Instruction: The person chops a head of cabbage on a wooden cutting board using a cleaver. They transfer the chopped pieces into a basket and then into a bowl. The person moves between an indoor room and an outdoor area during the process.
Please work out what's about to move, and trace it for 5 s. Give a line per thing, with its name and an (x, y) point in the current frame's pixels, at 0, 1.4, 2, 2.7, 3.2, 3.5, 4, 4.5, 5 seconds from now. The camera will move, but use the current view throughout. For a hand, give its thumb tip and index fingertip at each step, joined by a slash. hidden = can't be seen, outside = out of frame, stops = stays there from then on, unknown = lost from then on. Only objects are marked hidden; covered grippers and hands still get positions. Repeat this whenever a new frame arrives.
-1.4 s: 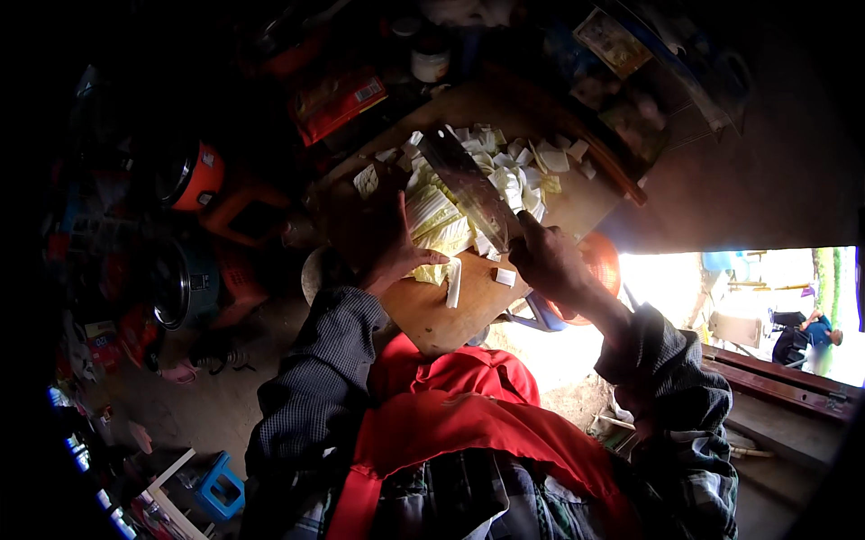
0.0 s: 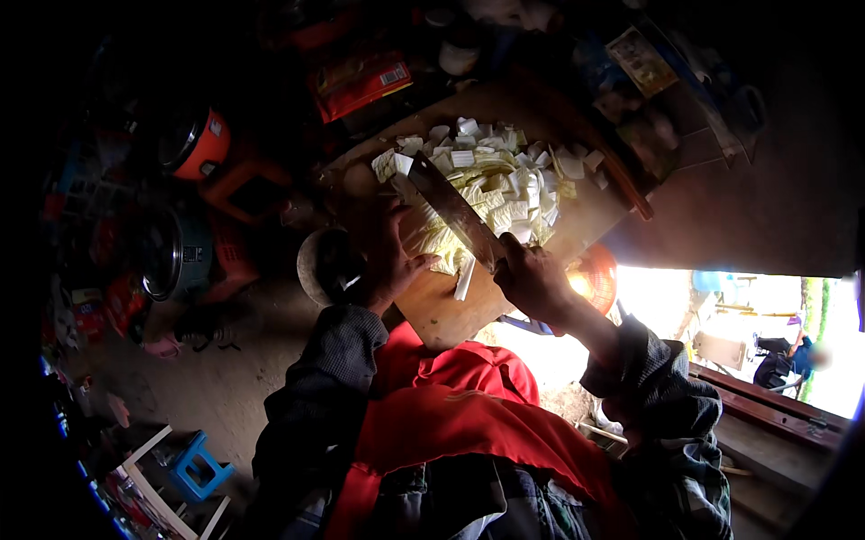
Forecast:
steel cleaver with wooden handle: (459, 216) (558, 266) (543, 241) (540, 232) (550, 238) (562, 241) (561, 247) (555, 235) (562, 251)
chopped cabbage pieces: (503, 186) (517, 194) (506, 189) (493, 188) (485, 188) (498, 193) (486, 185) (492, 186) (514, 200)
leafy napa cabbage wedge: (435, 243) (418, 263) stops
white cabbage stem chunk: hidden hidden hidden (517, 177) (522, 202) (528, 186) (519, 122) (527, 106) (527, 106)
left hand: (437, 257)/(409, 209) (490, 225)/(512, 158) (503, 221)/(525, 174) (505, 190)/(517, 166) (509, 211)/(525, 192) (511, 190)/(532, 177) (506, 130)/(525, 116) (533, 174)/(551, 165) (554, 166)/(573, 150)
right hand: (503, 267)/(506, 246) (534, 300)/(535, 299) (517, 282)/(522, 272) (528, 286)/(533, 277) (534, 287)/(536, 274) (542, 285)/(541, 274) (546, 286)/(543, 284) stops

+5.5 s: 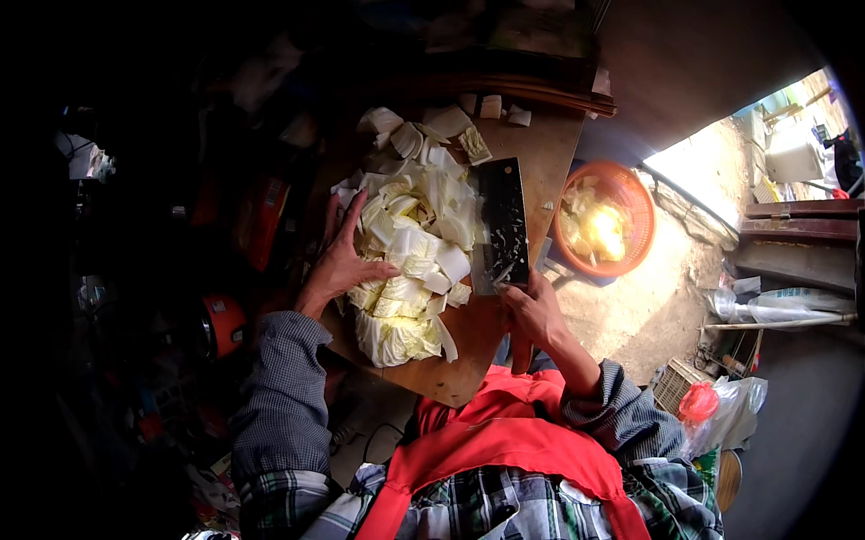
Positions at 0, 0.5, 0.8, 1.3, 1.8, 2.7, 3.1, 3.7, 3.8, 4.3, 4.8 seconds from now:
steel cleaver with wooden handle: (501, 229) (461, 218) (464, 219) (458, 210) (580, 212) (629, 201) (526, 187) (476, 198) (474, 198) (469, 213) (577, 221)
chopped cabbage pieces: (419, 227) (417, 199) (424, 195) (423, 197) (548, 186) (449, 148) (415, 164) (425, 174) (428, 172) (444, 169) (584, 154)
left hand: (393, 269)/(361, 189) (435, 229)/(412, 175) (439, 221)/(423, 178) (438, 212)/(424, 169) (571, 209)/(571, 160) (587, 199)/(581, 191) (361, 151)/(355, 155) (438, 180)/(384, 146) (446, 177)/(394, 146) (459, 166)/(423, 147) (585, 164)/(559, 133)
right hand: (505, 289)/(503, 280) (458, 276)/(455, 271) (455, 273)/(454, 270) (452, 271)/(452, 265) (569, 268)/(563, 256) (631, 254)/(629, 246) (546, 241)/(541, 233) (487, 252)/(483, 250) (480, 252)/(476, 251) (468, 256)/(465, 253) (573, 262)/(567, 251)

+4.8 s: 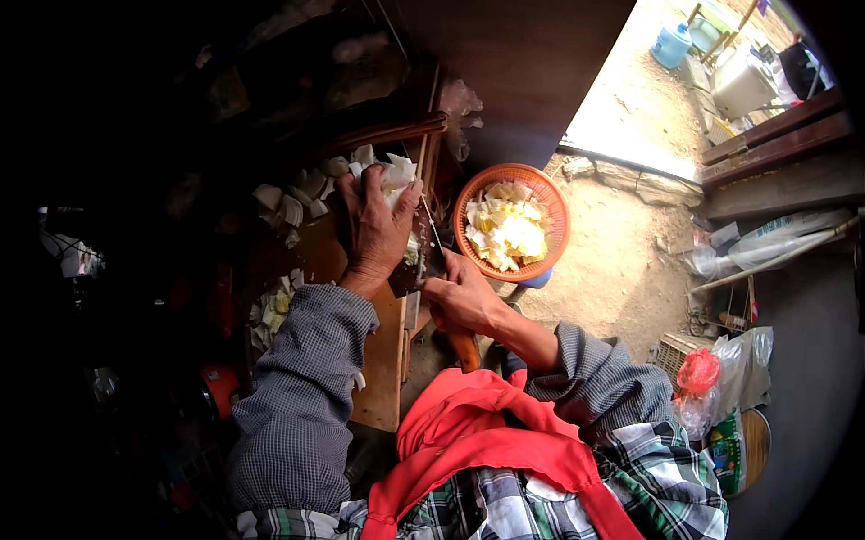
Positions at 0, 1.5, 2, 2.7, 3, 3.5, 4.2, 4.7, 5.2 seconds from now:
steel cleaver with wooden handle: (423, 246) (359, 303) (328, 279) (349, 246) (481, 217) (531, 216) (362, 284) (302, 305) (302, 327)
chopped cabbage pieces: (392, 186) (304, 328) (297, 292) (319, 250) (459, 207) (519, 217) (249, 338) stops
leafy napa cabbage wedge: (318, 373) (318, 373) (318, 373) (318, 373) (318, 373) (318, 373) (314, 368) (327, 338) (340, 334)
left hand: (418, 190)/(385, 170) (314, 351)/(271, 296) (321, 304)/(288, 265) (337, 263)/(311, 209) (459, 231)/(449, 175) (510, 234)/(501, 193) (333, 366)/(278, 350) (344, 353)/(298, 341) (329, 342)/(308, 330)
right hand: (426, 286)/(425, 276) (382, 352)/(377, 340) (341, 327)/(338, 317) (353, 303)/(347, 284) (468, 273)/(469, 261) (538, 259)/(547, 253) (420, 328)/(420, 320) (356, 327)/(354, 313) (350, 350)/(347, 334)

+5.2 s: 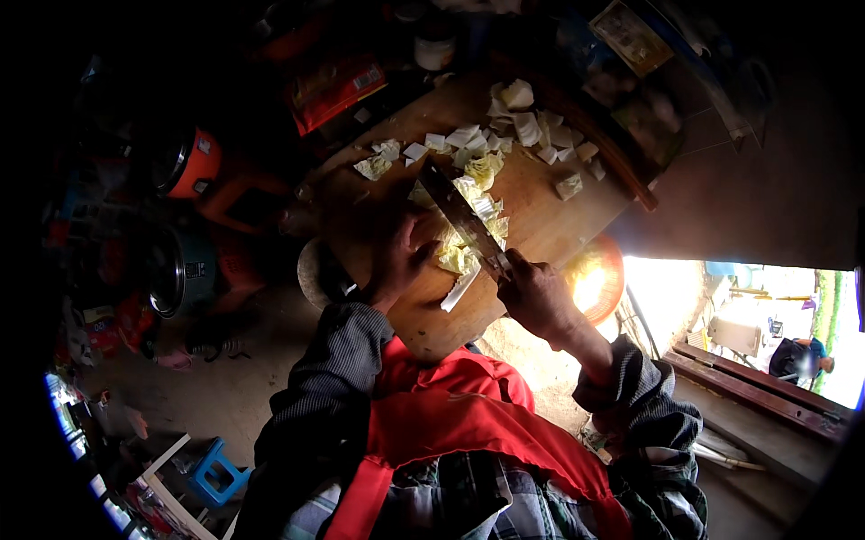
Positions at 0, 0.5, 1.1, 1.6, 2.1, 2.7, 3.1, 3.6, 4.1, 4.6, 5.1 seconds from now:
steel cleaver with wooden handle: (464, 220) (442, 211) (442, 223) (437, 218) (435, 229) (456, 261) (446, 282) (425, 262) (459, 227) (427, 232) (418, 223)
chopped cabbage pieces: (484, 155) (484, 155) (484, 155) (484, 155) (484, 155) (478, 199) (468, 196) stops
leafy napa cabbage wedge: (450, 247) (448, 253) (447, 254) (426, 243) hidden hidden hidden hidden hidden hidden hidden
white cabbage stem chunk: (518, 94) (518, 94) (518, 94) (518, 94) (518, 94) (518, 94) (510, 95) (501, 79) (408, 245) (407, 245) (408, 255)
left hand: (441, 245)/(425, 215) (442, 246)/(432, 221) (429, 247)/(426, 230) (417, 252)/(408, 231) (416, 252)/(421, 239) (432, 175)/(434, 151) (498, 112)/(505, 79) (496, 89)/(497, 62) (407, 252)/(401, 221) (415, 264)/(406, 231) (409, 267)/(411, 243)
right hand: (505, 283)/(509, 267) (480, 261)/(483, 247) (488, 283)/(490, 267) (482, 280)/(485, 264) (473, 282)/(477, 267) (497, 316)/(498, 300) (482, 341)/(486, 328) (462, 320)/(459, 299) (489, 301)/(496, 285) (467, 292)/(468, 271) (455, 283)/(462, 264)

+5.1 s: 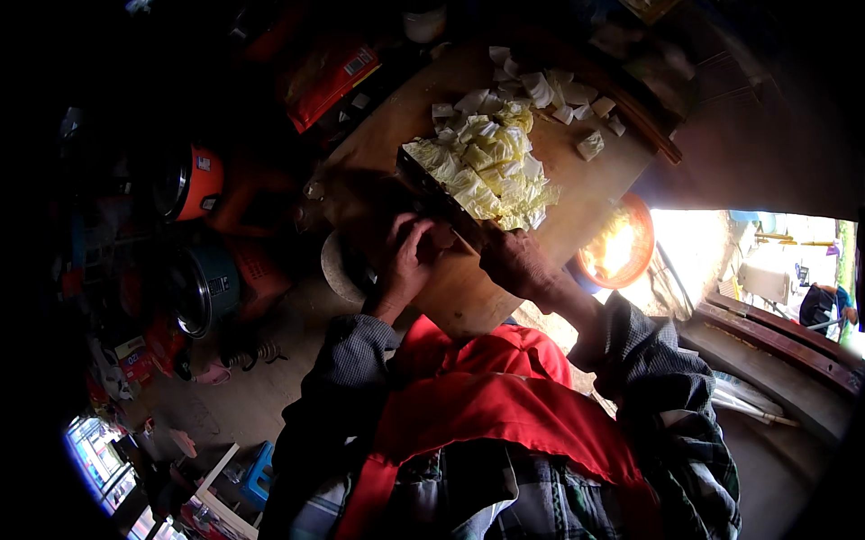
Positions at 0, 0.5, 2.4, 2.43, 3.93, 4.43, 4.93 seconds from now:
steel cleaver with wooden handle: (441, 201) (516, 196) (563, 232) (553, 234) (416, 223) (416, 211) (505, 211)
white cabbage stem chunk: (435, 236) (446, 209) hidden hidden hidden hidden hidden
white cabbage stem piece: hidden hidden (525, 94) (525, 95) (401, 233) (408, 237) (416, 206)
left hand: (437, 247)/(436, 223) (439, 214)/(437, 197) (521, 103)/(522, 81) (522, 103)/(522, 82) (406, 250)/(393, 228) (417, 254)/(410, 233) (420, 215)/(415, 198)
right hand: (488, 259)/(492, 238) (539, 277)/(538, 252) (565, 310)/(569, 300) (561, 314)/(566, 302) (466, 277)/(467, 255) (465, 267)/(467, 243) (524, 290)/(527, 269)

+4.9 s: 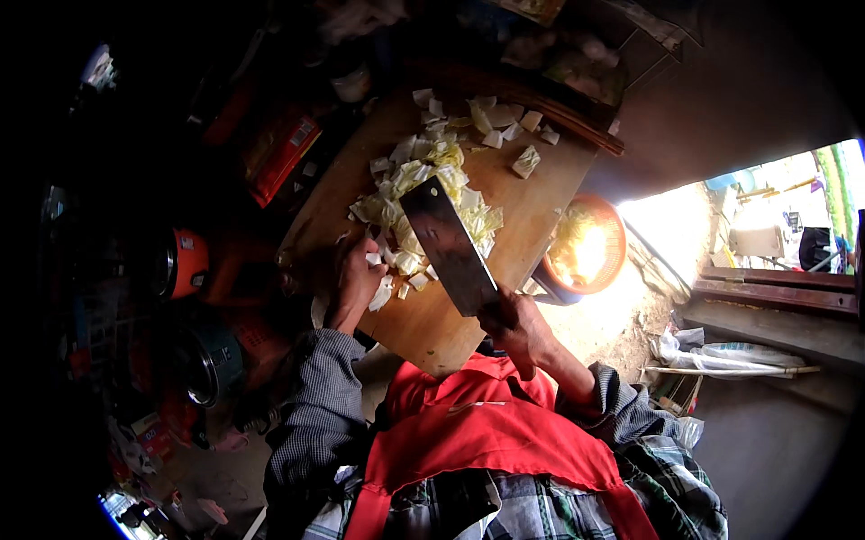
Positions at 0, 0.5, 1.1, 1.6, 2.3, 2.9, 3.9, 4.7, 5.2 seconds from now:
steel cleaver with wooden handle: (449, 248) (534, 203) (565, 182) (543, 174) (419, 299) (420, 242) (387, 286) (407, 261) (496, 221)
white cabbage stem piece: (374, 258) (286, 312) hidden hidden hidden hidden hidden hidden hidden
broad white cabbage slice: hidden hidden (497, 122) (481, 128) (403, 130) (353, 273) (375, 298) (342, 327) hidden
left hand: (380, 266)/(372, 251) (300, 315)/(290, 306) (484, 130)/(490, 114) (478, 130)/(481, 112) (391, 129)/(387, 123) (350, 288)/(342, 277) (380, 309)/(371, 302) (351, 333)/(333, 320) (329, 219)/(320, 201)
right hand: (481, 318)/(483, 298) (546, 274)/(554, 264) (574, 244)/(581, 236) (566, 234)/(575, 226) (473, 337)/(473, 323) (472, 293)/(474, 280) (442, 324)/(440, 308) (449, 309)/(447, 287) (519, 299)/(517, 284)

